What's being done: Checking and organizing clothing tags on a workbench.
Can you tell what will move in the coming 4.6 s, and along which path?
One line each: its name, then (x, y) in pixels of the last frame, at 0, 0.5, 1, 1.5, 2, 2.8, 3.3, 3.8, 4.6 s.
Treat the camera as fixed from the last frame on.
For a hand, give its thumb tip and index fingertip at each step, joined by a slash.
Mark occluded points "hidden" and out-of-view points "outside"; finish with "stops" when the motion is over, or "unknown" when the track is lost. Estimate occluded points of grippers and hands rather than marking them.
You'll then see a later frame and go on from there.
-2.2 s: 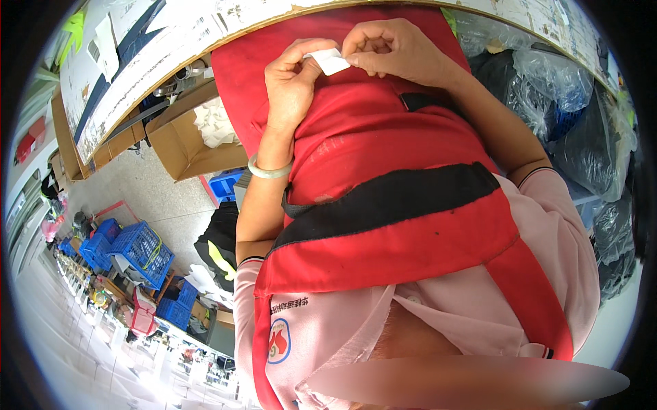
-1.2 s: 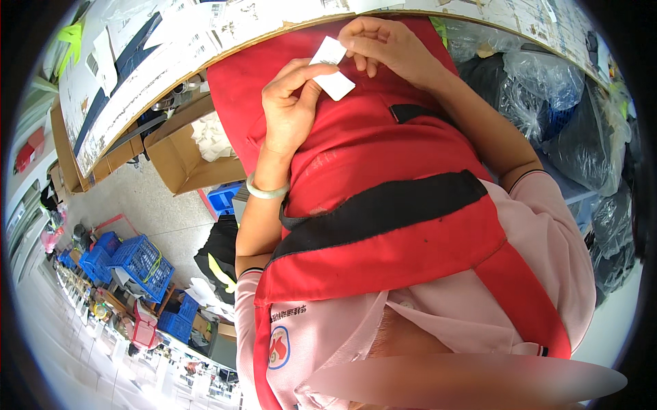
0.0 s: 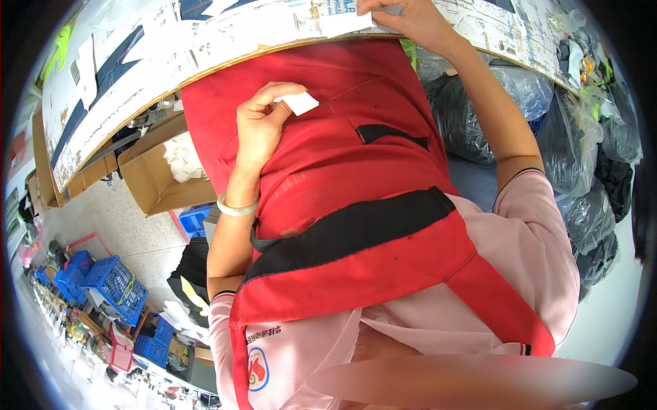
white clothing tag: (299, 102) (300, 96) (308, 82) (351, 21) hidden hidden hidden hidden hidden
white clothing tag: hidden hidden hidden hidden hidden (291, 21) (309, 55) (304, 94) (350, 19)
left hand: (292, 103)/(302, 89) (289, 92)/(300, 82) (267, 80)/(278, 62) (274, 81)/(287, 70) (282, 83)/(292, 73) (264, 70)/(277, 62) (304, 73)/(313, 68) (313, 83)/(318, 71) (313, 73)/(316, 65)
right hand: (376, 16)/(363, 11) (327, 81)/(321, 79) (328, 83)/(328, 84) (371, 18)/(377, 23) outside outside (333, 35)/(330, 22) (333, 63)/(326, 80) (375, 8)/(374, 15)

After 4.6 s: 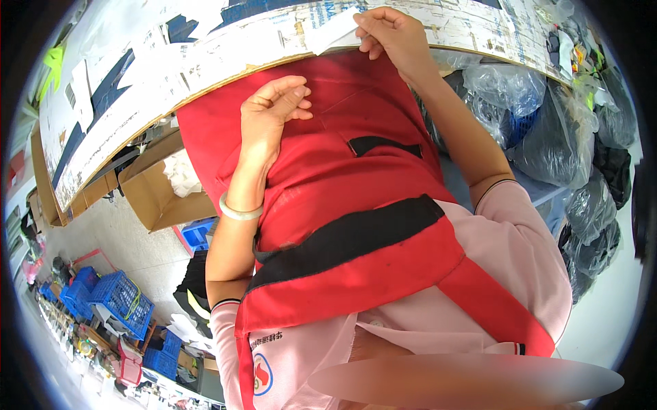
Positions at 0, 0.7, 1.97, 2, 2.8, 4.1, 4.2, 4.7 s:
left hand: (300, 89)/(303, 80) (305, 97)/(309, 87) (250, 93)/(252, 81) (246, 91)/(247, 80) (255, 80)/(254, 69) (330, 72)/(327, 49) stops
right hand: (357, 19)/(357, 25) (274, 24)/(275, 12) outside outside (277, 84)/(277, 76) (336, 14)/(337, 4) (301, 3)/outside outside

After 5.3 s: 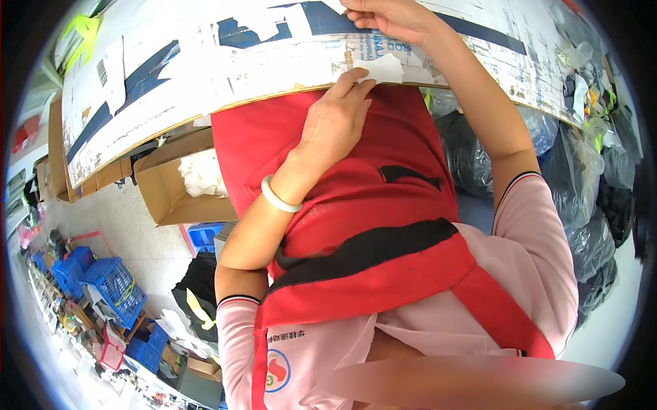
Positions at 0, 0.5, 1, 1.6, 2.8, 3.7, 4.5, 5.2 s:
right hand: outside/(342, 5) (397, 72)/(394, 62) (343, 35)/(336, 27) outside/(292, 8) (395, 57)/(381, 52) (263, 20)/(273, 16) (279, 17)/(280, 10) (261, 12)/(257, 3)

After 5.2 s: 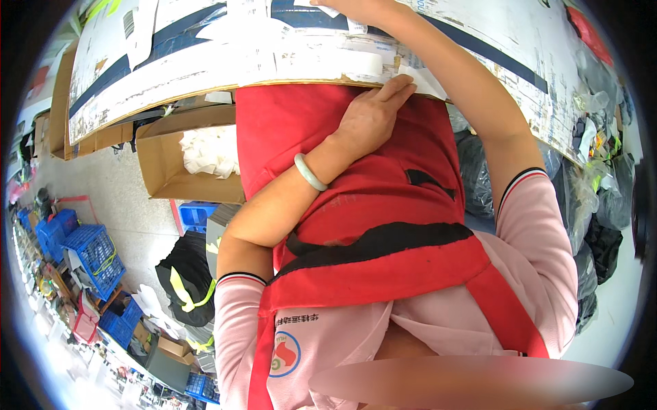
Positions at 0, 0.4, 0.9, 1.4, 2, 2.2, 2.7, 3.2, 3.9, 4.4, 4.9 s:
left hand: (389, 107)/(406, 86) (388, 107)/(405, 86) (390, 105)/(408, 87) (388, 104)/(403, 88) (384, 107)/(405, 87) (382, 108)/(401, 87) (385, 108)/(405, 88) (383, 111)/(409, 93) (387, 110)/(405, 88) (390, 107)/(404, 88) (382, 93)/(388, 68)
right hand: outside (308, 4)/outside outside (431, 90)/(422, 82) (446, 81)/(436, 72) (403, 48)/(397, 38) (362, 26)/(363, 17) (452, 72)/(448, 70) (418, 79)/(409, 64) (417, 86)/(422, 65) (412, 79)/(412, 64)

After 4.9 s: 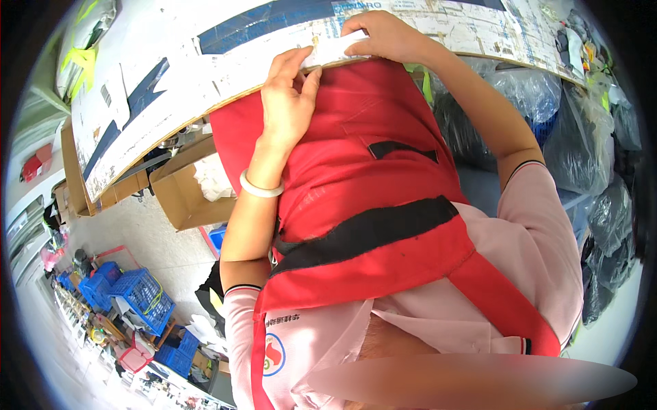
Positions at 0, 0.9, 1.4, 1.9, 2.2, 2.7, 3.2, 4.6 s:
stack of white clothing tags: (335, 49) (279, 19) (284, 12) (283, 13) (282, 16) (283, 15) (282, 19) (267, 12)
left hand: (318, 73)/(312, 49) (287, 26)/(277, 16) (284, 31)/(277, 21) (284, 25)/(281, 17) (284, 25)/(280, 19) (277, 30)/(272, 24) (267, 37)/(261, 22) (262, 25)/(265, 24)
right hand: (350, 50)/(347, 36) (300, 33)/(277, 5) outside outside (293, 4)/outside (302, 15)/(307, 14) (302, 19)/(307, 13) (284, 10)/(291, 18)

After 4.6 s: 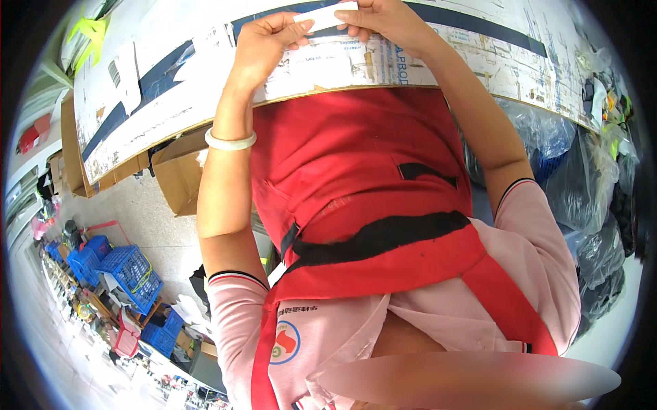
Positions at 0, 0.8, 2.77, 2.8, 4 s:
stack of white clothing tags: (325, 16) (322, 20) (314, 18) (314, 18) (300, 6)
left hand: (310, 25)/(310, 24) (314, 29)/(309, 21) (270, 24)/(265, 16) (267, 24)/(263, 16) (145, 14)/(147, 3)
right hand: (338, 14)/(342, 24) outside (323, 11)/(328, 14) (326, 9)/(331, 13) outside/(315, 3)

